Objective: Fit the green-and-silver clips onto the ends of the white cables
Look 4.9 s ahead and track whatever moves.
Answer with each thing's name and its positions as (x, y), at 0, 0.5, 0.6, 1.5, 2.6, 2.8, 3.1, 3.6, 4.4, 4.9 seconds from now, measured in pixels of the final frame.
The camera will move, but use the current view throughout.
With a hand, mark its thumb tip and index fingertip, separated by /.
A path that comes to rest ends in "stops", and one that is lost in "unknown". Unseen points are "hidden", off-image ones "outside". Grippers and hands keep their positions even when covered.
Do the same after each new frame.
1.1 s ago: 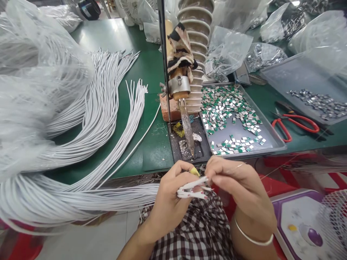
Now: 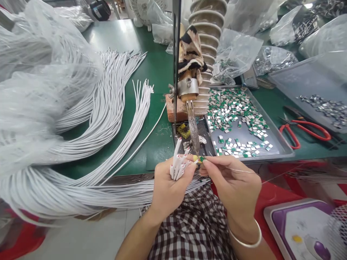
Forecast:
bunch of white cables: (178, 166) (175, 165) (174, 162) (176, 161) (190, 181) (196, 198) (190, 191) (192, 185) (177, 184) (179, 172)
thin solder wire: (241, 170) (245, 182) (248, 181) (240, 174) (246, 201) (248, 199) (248, 191) (247, 187) (244, 176) (242, 170)
green-and-silver clip: (202, 159) (203, 161) (203, 160) (199, 157) (211, 178) (209, 192) (206, 214) (204, 211) (197, 228) hidden
left hand: (192, 163)/(198, 168) (190, 162)/(196, 166) (190, 162)/(195, 166) (192, 164)/(193, 172) (204, 185)/(206, 190) (203, 190)/(211, 200) (198, 181)/(203, 193) (197, 179)/(203, 190) (196, 183)/(204, 180) (194, 169)/(198, 180)
right hand: (205, 162)/(204, 161) (215, 167)/(212, 163) (211, 165)/(207, 164) (211, 163)/(204, 157) (208, 185)/(203, 177) (208, 188)/(205, 187) (207, 184)/(206, 190) (210, 180)/(204, 184) (222, 136)/(219, 138) (209, 165)/(208, 165)

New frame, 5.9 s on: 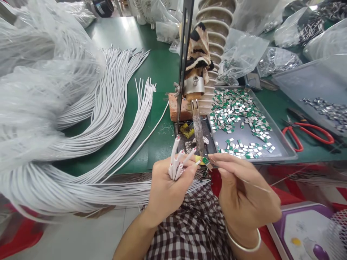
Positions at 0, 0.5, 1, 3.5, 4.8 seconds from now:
bunch of white cables: (177, 166) (172, 165) (179, 159) (154, 193) (180, 179)
thin solder wire: (252, 185) (250, 188) (242, 175) hidden hidden
left hand: (193, 164)/(198, 176) (192, 163)/(198, 174) (195, 164)/(193, 176) (176, 181)/(189, 184) (198, 177)/(204, 179)
right hand: (219, 170)/(217, 162) (213, 171)/(208, 167) (216, 164)/(207, 157) (201, 181)/(191, 183) (228, 142)/(229, 144)

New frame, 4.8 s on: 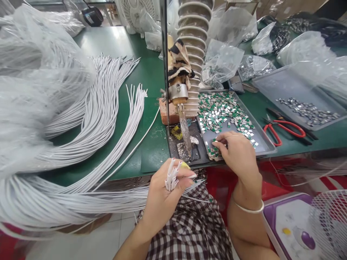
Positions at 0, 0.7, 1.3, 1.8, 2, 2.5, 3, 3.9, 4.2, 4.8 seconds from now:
bunch of white cables: (172, 178) (169, 167) (165, 162) (169, 164) (176, 162) (154, 169) (161, 166) (168, 161) (167, 158) (178, 166)
thin solder wire: hidden (228, 175) (231, 174) (246, 182) (223, 164) (229, 174) (225, 170) (232, 176) (226, 169) (220, 161)
left hand: (188, 175)/(194, 177) (184, 164)/(189, 172) (182, 160)/(189, 168) (184, 163)/(188, 170) (186, 162)/(189, 169) (171, 166)/(175, 174) (176, 164)/(182, 173) (181, 161)/(186, 172) (180, 160)/(184, 171) (186, 164)/(187, 175)
right hand: (217, 141)/(218, 142) (195, 163)/(196, 165) (197, 160)/(194, 156) (204, 158)/(198, 164) (199, 157)/(194, 161) (179, 154)/(184, 154) (194, 163)/(191, 161) (204, 165)/(200, 162) (197, 164)/(192, 162) (200, 158)/(195, 164)

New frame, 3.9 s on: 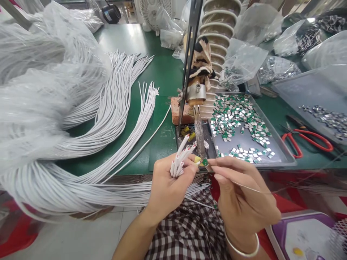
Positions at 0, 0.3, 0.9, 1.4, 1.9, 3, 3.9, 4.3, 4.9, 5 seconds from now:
bunch of white cables: (178, 163) (178, 160) (188, 169) (177, 158) (176, 160) (181, 188) (176, 173) (178, 168) (181, 166) (181, 165)
thin solder wire: (249, 188) (243, 180) (235, 169) (241, 180) (242, 184) (243, 197) (256, 148) (242, 178) (250, 179) (254, 182)
green-and-silver clip: (205, 163) (205, 162) (206, 163) (201, 161) (198, 157) hidden hidden hidden hidden hidden
green-and-silver clip: hidden hidden hidden hidden hidden hidden (231, 142) (203, 164) (207, 165) (207, 164)
left hand: (192, 164)/(197, 177) (191, 163)/(194, 176) (196, 168)/(197, 180) (195, 164)/(194, 176) (195, 167)/(194, 178) (200, 186)/(200, 194) (194, 172)/(196, 177) (194, 166)/(196, 174) stops
right hand: (217, 172)/(214, 169) (209, 171)/(204, 168) (212, 164)/(206, 170) (212, 168)/(207, 167) (214, 175)/(209, 170) (206, 189)/(200, 190) (231, 143)/(228, 146) (206, 167)/(205, 166) (226, 165)/(217, 160) (231, 167)/(222, 161)

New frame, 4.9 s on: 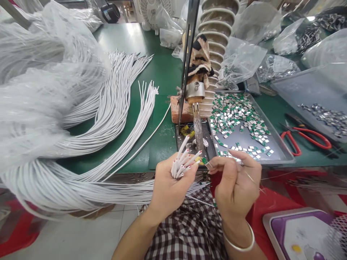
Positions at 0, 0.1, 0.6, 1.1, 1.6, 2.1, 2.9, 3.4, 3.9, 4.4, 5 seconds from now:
bunch of white cables: (181, 163) (180, 162) (179, 160) (175, 162) (180, 160) (173, 156) (174, 170) (179, 180) (177, 176) (179, 168) (177, 170)
thin solder wire: (248, 176) (252, 179) (243, 176) (242, 177) (241, 170) (242, 178) (251, 187) (239, 188) (278, 190) (240, 174) (244, 180)
green-and-silver clip: (206, 162) (206, 161) (204, 158) (202, 160) (201, 158) (199, 155) (215, 172) hidden hidden hidden hidden
left hand: (194, 163)/(194, 171) (192, 163)/(193, 171) (193, 160)/(194, 169) (191, 161)/(192, 169) (195, 164)/(194, 171) (196, 160)/(193, 166) (189, 170)/(196, 180) (198, 180)/(198, 184) (195, 175)/(199, 179) (195, 166)/(200, 170) (193, 166)/(197, 173)
right hand: (225, 162)/(216, 158) (229, 164)/(221, 158) (211, 164)/(207, 164) (214, 170)/(209, 169) (216, 162)/(207, 157) (209, 163)/(206, 160) (209, 179)/(212, 177) (204, 182)/(201, 185) (226, 143)/(224, 146) (208, 164)/(204, 164) (218, 167)/(211, 158)

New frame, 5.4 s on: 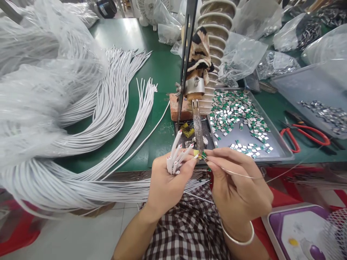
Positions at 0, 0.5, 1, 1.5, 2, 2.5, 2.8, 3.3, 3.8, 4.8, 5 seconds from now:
bunch of white cables: (175, 159) (182, 164) (175, 156) (173, 157) (182, 178) (184, 182) (194, 199) (187, 184) (180, 177) (176, 164) (176, 163)
thin solder wire: (241, 175) (236, 164) (244, 181) (244, 185) (251, 191) (250, 194) (248, 188) (246, 190) (282, 182) (239, 172) (239, 173)
green-and-silver clip: (204, 156) (204, 161) (200, 155) (198, 155) (209, 166) hidden hidden hidden hidden hidden hidden
left hand: (193, 159)/(198, 166) (195, 164)/(199, 171) (195, 160)/(195, 169) (195, 163)/(195, 172) (195, 178)/(205, 189) (199, 180)/(199, 196) (214, 201)/(206, 213) (199, 177)/(201, 192) (200, 176)/(203, 178) (192, 163)/(197, 174) (193, 163)/(198, 175)
right hand: (212, 161)/(208, 160) (215, 161)/(207, 167) (212, 164)/(209, 160) (211, 167)/(208, 160) (209, 182)/(212, 177) (204, 183)/(206, 179) (216, 186)/(213, 188) (206, 183)/(202, 183) (222, 136)/(219, 138) (204, 162)/(206, 161) (203, 163)/(206, 160)

